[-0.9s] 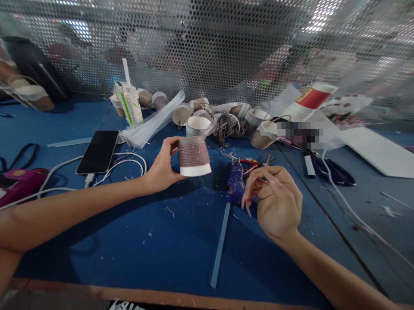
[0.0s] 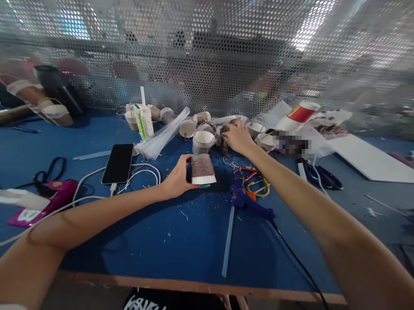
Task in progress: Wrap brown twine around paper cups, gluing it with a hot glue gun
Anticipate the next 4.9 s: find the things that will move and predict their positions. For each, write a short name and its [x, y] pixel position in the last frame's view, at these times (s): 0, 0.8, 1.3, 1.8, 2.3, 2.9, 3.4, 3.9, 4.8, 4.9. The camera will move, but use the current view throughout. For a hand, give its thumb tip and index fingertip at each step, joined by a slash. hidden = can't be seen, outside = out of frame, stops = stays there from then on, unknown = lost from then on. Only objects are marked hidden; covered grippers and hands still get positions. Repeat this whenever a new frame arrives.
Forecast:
twine-wrapped paper cup: [202, 169] [203, 169] [203, 168] [186, 152] [203, 165] [206, 176] [201, 176] [200, 170] stops
blue hot glue gun: [242, 194] [242, 194] [242, 194] [242, 194] [242, 194] [243, 183] [249, 184] [256, 185] [247, 199] [250, 201]
left hand: [202, 187]/[194, 158] [203, 186]/[195, 158] [203, 185]/[194, 156] [190, 176]/[170, 142] [202, 187]/[193, 147] [205, 191]/[200, 155] [207, 187]/[204, 148] [200, 186]/[202, 151] [202, 185]/[198, 153] [203, 185]/[196, 154]
right hand: [219, 137]/[220, 138] [248, 75]/[249, 74] [289, 15]/[268, 23] [211, 156]/[214, 157] [250, 197]/[248, 180] [250, 193]/[250, 188] unknown

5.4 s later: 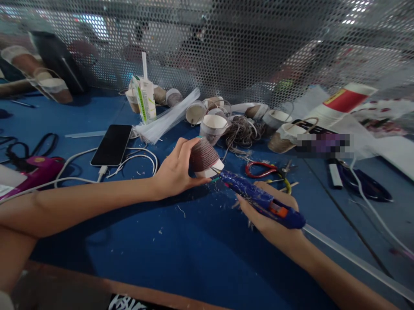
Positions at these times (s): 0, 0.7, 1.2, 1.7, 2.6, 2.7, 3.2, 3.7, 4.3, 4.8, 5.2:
twine-wrapped paper cup: [206, 158] [206, 159] [206, 159] [197, 144] [198, 143] [198, 144] [203, 149] [205, 156] [210, 162] [213, 167] [215, 176]
blue hot glue gun: [263, 200] [264, 198] [262, 196] [274, 179] [260, 186] stops
left hand: [212, 178]/[203, 139] [211, 177]/[202, 139] [211, 176]/[204, 139] [204, 160]/[186, 124] [203, 160]/[186, 124] [203, 160]/[187, 124] [204, 167]/[197, 130] [204, 173]/[203, 136] [206, 182]/[209, 143] [210, 190]/[216, 145] [213, 198]/[216, 144]
right hand: [238, 194]/[247, 206] [241, 193]/[250, 207] [242, 192]/[252, 206] [261, 188]/[275, 186] [226, 168]/[219, 165] [228, 169]/[220, 166] [242, 161]/[231, 167] [253, 164]/[246, 171] [237, 164]/[243, 172] [242, 158]/[251, 162] [244, 162]/[251, 164]

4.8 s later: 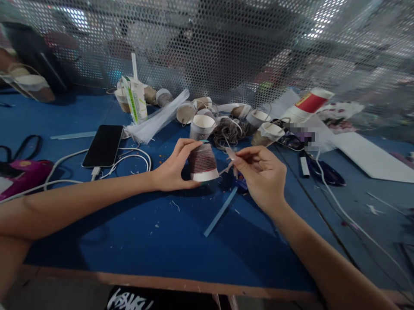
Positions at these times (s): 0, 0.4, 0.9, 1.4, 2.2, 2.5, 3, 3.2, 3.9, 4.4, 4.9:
twine-wrapped paper cup: [203, 164] [205, 171] [207, 170] [209, 171] stops
left hand: [201, 184]/[205, 143] [204, 191]/[206, 142] [208, 199]/[210, 148] [209, 199]/[212, 168] [209, 201]/[212, 165] [209, 199]/[212, 165] [210, 199]/[214, 167] [210, 198]/[214, 169] [211, 196]/[218, 170] stops
right hand: [228, 154]/[235, 157] [229, 157]/[236, 159] [226, 158]/[232, 158] [227, 160]/[231, 160] [226, 162]/[229, 163] [227, 162]/[230, 164] [225, 162]/[228, 165] [223, 163]/[226, 166] [222, 164]/[225, 167] [222, 163]/[229, 161] [221, 165]/[227, 161]

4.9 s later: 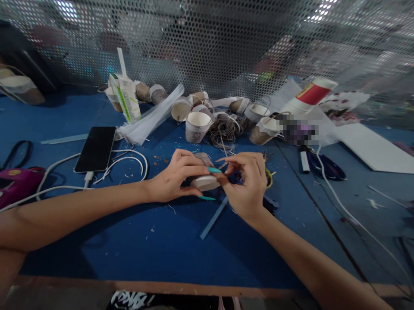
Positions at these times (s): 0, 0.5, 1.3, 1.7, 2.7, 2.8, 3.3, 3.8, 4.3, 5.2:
twine-wrapped paper cup: [204, 173] [204, 173] [205, 173] [203, 171] [198, 162] [198, 162] [198, 162] [198, 162] [198, 162] [198, 175]
left hand: [205, 197]/[211, 171] [205, 199]/[212, 171] [204, 196]/[209, 169] [201, 192]/[202, 144] [204, 175]/[192, 177] [202, 172]/[194, 179] [202, 172]/[196, 185] [174, 129]/[166, 138] [195, 152]/[188, 130] [202, 188]/[200, 155]
right hand: [216, 166]/[221, 162] [228, 161]/[230, 159] [243, 146]/[257, 142] [245, 166]/[255, 161] [237, 180]/[228, 180] [240, 181]/[228, 180] [256, 203]/[227, 191] [234, 167]/[255, 178] [228, 172]/[248, 175] [228, 202]/[234, 195]

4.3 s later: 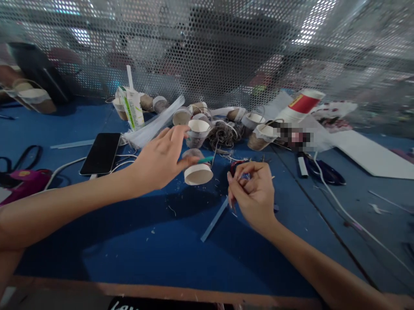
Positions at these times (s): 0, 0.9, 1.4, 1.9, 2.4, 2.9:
twine-wrapped paper cup: [197, 168] [199, 175] [191, 164] [192, 164] [189, 159] [188, 156]
left hand: [196, 154]/[188, 135] [203, 189]/[200, 156] [203, 182]/[183, 148] [202, 179]/[185, 149] [192, 168]/[184, 152] [191, 167]/[179, 145]
right hand: [227, 173]/[246, 176] [228, 203]/[232, 194] [226, 212]/[219, 200] [225, 193]/[231, 183] [223, 191]/[224, 183] [215, 220]/[203, 214]

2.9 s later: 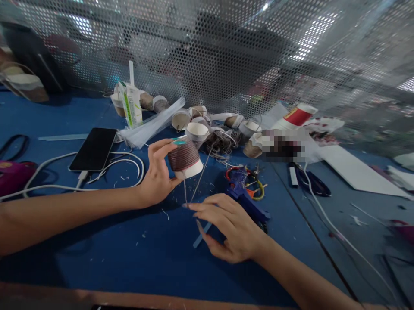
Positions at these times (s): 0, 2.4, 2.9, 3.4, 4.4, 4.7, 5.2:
blue hot glue gun: [243, 195] hidden [237, 208] [242, 208] [245, 202] [243, 198] [244, 184]
left hand: [187, 169]/[177, 146] [190, 173]/[191, 144] [182, 171]/[188, 143] [183, 171]/[184, 143] [193, 178]/[177, 142] [192, 176]/[176, 141] [193, 178]/[174, 139]

